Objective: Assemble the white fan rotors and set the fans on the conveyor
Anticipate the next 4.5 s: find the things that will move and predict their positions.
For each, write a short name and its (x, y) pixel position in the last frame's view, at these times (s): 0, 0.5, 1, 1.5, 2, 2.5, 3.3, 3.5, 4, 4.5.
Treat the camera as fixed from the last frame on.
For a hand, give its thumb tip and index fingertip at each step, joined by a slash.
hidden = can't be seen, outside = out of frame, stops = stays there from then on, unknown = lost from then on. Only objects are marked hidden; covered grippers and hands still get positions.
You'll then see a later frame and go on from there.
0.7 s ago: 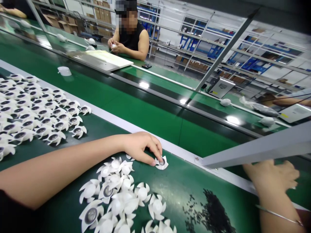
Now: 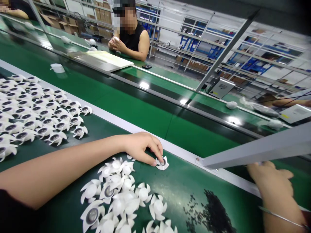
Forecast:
white fan rotor: (131, 157) (131, 157) (131, 157) (131, 157) (131, 157) (134, 155) (153, 158) stops
white fan housing with wire: hidden hidden hidden (165, 160) (165, 162) (171, 159) (174, 125) stops
left hand: (156, 166)/(165, 164) (157, 166)/(165, 164) (157, 167)/(167, 160) (164, 153)/(168, 142) (165, 157)/(165, 148) (144, 157)/(151, 143) (157, 158)/(156, 148) (157, 159)/(157, 148) (157, 159)/(157, 148) (152, 163)/(157, 149)

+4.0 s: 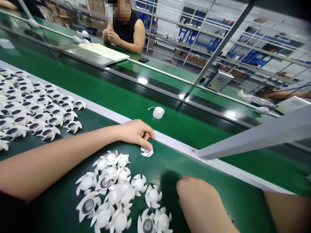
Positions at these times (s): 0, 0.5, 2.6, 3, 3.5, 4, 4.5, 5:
white fan rotor: (147, 151) (146, 151) (155, 157) (155, 157) (156, 156) (155, 158) (150, 158) hidden
white fan housing with wire: hidden (309, 177) hidden (258, 150) (249, 149) (230, 145) (161, 155) (157, 157)
left hand: (152, 151)/(152, 141) (147, 155)/(153, 142) (149, 163)/(160, 152) (149, 164)/(160, 153) (151, 164)/(162, 152) (153, 163)/(164, 149) (158, 142)/(164, 139) (155, 158)/(164, 144)
right hand: (195, 196)/(185, 199) (191, 188)/(184, 190) (250, 141)/(274, 137) (247, 144)/(261, 143) unknown

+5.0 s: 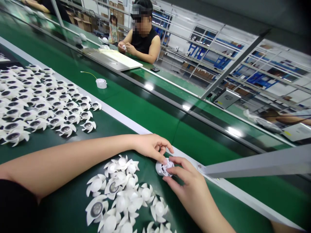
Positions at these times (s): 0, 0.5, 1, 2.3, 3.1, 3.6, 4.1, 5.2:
white fan rotor: (132, 166) (132, 166) (135, 165) (161, 170) stops
white fan housing with wire: (165, 168) (169, 175) (153, 111) stops
left hand: (166, 168)/(174, 156) (156, 175)/(167, 157) (130, 169)/(139, 165) (157, 175)/(169, 167) (155, 178)/(166, 169) (154, 178)/(168, 169) (156, 179)/(169, 167) (162, 173)/(168, 165)
right hand: (167, 174)/(166, 173) (171, 179)/(168, 178) (193, 189)/(189, 196) (182, 186)/(180, 190) (165, 175)/(162, 178) (182, 176)/(175, 167) unknown

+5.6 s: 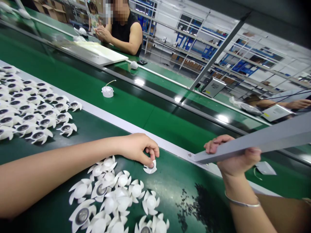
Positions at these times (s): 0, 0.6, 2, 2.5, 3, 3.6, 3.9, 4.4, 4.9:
white fan rotor: (137, 190) (137, 190) (137, 190) (137, 190) (137, 190) (137, 190) (137, 190) (138, 189) (138, 181)
white fan housing with wire: (265, 168) (265, 168) hidden hidden (196, 166) (152, 166) (151, 165) (186, 128) (186, 128)
left hand: (152, 168)/(158, 159) (151, 169)/(157, 159) (151, 168)/(158, 160) (151, 168)/(157, 160) (154, 166)/(157, 159) (154, 163)/(158, 153) (152, 162)/(156, 154) (136, 201)/(150, 187) (132, 187)/(146, 184)

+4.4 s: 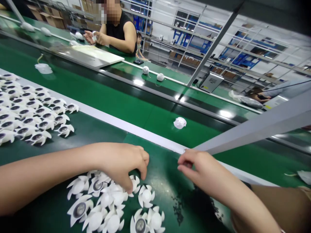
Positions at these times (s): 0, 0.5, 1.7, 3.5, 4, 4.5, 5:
white fan rotor: (134, 184) (134, 177) (148, 158) (150, 162) (151, 161) (150, 161) hidden
white fan housing with wire: (305, 177) (305, 177) (305, 177) (305, 177) (250, 171) (196, 166) (145, 161)
left hand: (130, 194)/(145, 181) (126, 181)/(141, 179) (142, 163)/(152, 157) (142, 165)/(154, 158) (142, 165)/(154, 158) (145, 167)/(158, 158) (152, 159)/(157, 149)
right hand: (183, 163)/(179, 167) (180, 190)/(179, 201) (165, 165)/(162, 168) unknown

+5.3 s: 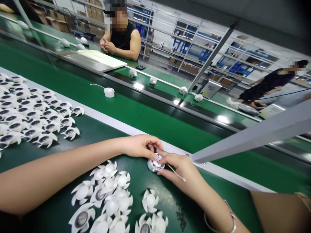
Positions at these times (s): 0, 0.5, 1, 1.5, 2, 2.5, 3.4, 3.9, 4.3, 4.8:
white fan rotor: (150, 201) (150, 201) (150, 201) (151, 199) (152, 170) (154, 158) (152, 164) (151, 161) stops
white fan housing with wire: (156, 163) (151, 169) (154, 174) (176, 142) stops
left hand: (158, 162)/(162, 153) (157, 165)/(163, 154) (158, 163)/(158, 150) (148, 217)/(164, 194) (150, 176)/(160, 172) (153, 161)/(158, 162) (148, 176)/(154, 165) (147, 173)/(156, 164) (149, 176)/(160, 162) (149, 176)/(159, 162)
right hand: (158, 172)/(156, 168) (157, 172)/(156, 168) (160, 171)/(156, 162) (193, 183)/(189, 184) (194, 195)/(190, 201) (194, 196)/(191, 202) (155, 167)/(155, 171) (152, 169)/(151, 169) (214, 168)/(212, 165) (226, 158)/(231, 162)

